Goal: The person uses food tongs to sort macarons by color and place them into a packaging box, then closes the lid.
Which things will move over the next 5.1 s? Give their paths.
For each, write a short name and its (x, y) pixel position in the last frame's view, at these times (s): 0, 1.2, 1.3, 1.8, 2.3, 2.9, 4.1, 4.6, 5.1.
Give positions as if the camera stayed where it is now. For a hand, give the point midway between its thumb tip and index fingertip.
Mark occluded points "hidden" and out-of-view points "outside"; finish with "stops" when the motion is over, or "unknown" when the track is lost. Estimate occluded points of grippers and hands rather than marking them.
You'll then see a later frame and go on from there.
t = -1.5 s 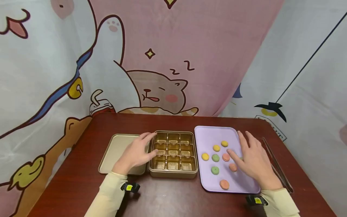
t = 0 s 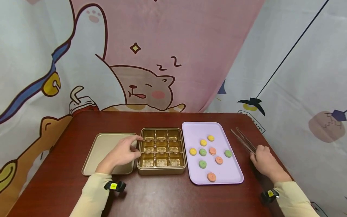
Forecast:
metal food tongs: (249, 146) (229, 148) (229, 148) (223, 144) (205, 144) (180, 154) (185, 150) (212, 143) (221, 147)
yellow macaron: (211, 138) (211, 138) (210, 138) (205, 133) (185, 134) (158, 148) (148, 163) stops
right hand: (260, 153) (237, 152) (237, 152) (232, 149) (215, 151) (192, 159) (198, 153) (223, 148) (231, 151)

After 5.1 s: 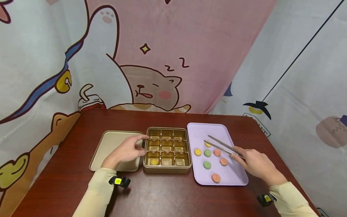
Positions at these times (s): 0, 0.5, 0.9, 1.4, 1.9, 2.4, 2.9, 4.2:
metal food tongs: (226, 148) (228, 152) (227, 153) (226, 150) (218, 148) (202, 146) (187, 146) (191, 145)
yellow macaron: (208, 144) (208, 144) (208, 143) (207, 139) (198, 138) (182, 137) (166, 139) (153, 149)
right hand: (237, 153) (237, 157) (236, 158) (235, 155) (228, 154) (214, 154) (199, 152) (202, 149)

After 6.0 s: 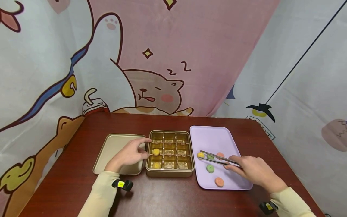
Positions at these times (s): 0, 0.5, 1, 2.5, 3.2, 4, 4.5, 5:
metal food tongs: (222, 160) (222, 161) (222, 158) (182, 143) (186, 139) (222, 151) (231, 161) (232, 163)
yellow macaron: (201, 155) (200, 156) (201, 150) (163, 136) (156, 141) stops
right hand: (232, 166) (231, 166) (231, 162) (193, 148) (198, 146) (233, 157) (242, 166) (242, 168)

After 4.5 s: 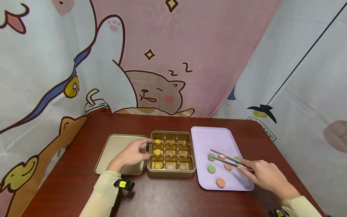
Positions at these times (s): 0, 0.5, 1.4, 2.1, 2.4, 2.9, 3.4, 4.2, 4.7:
metal food tongs: (232, 162) (233, 164) (231, 162) (215, 158) (206, 160) (195, 163) (204, 159) (226, 166) (234, 172)
green macaron: (211, 157) (212, 157) (210, 154) (193, 149) (184, 152) (172, 166) stops
right hand: (243, 166) (243, 168) (241, 167) (225, 161) (217, 165) (207, 167) (215, 164) (237, 170) (246, 176)

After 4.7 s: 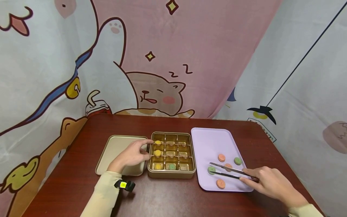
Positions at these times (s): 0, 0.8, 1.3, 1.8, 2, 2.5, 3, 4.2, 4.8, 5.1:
metal food tongs: (234, 173) (234, 174) (232, 170) (221, 160) (214, 157) (197, 152) (197, 151) (233, 158) (253, 167) (257, 168)
green macaron: (211, 171) (211, 168) (209, 163) (199, 153) (192, 150) (176, 146) (172, 153) stops
right hand: (246, 177) (245, 179) (243, 174) (231, 166) (224, 162) (208, 158) (208, 155) (244, 163) (265, 172) (268, 174)

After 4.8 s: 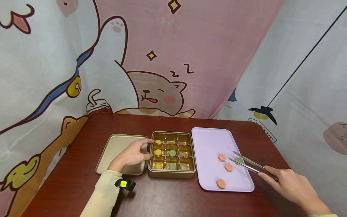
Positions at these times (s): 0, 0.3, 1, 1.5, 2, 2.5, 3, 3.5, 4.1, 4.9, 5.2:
metal food tongs: (254, 167) (257, 168) (258, 171) (255, 168) (238, 158) (216, 148) (197, 143) (195, 139) (221, 147) (242, 163) (243, 165)
green macaron: (238, 161) (238, 161) (238, 161) (234, 156) (218, 148) (197, 140) (178, 137) (171, 142) stops
right hand: (265, 173) (269, 174) (271, 176) (265, 174) (248, 163) (227, 152) (207, 148) (205, 145) (232, 151) (253, 168) (253, 171)

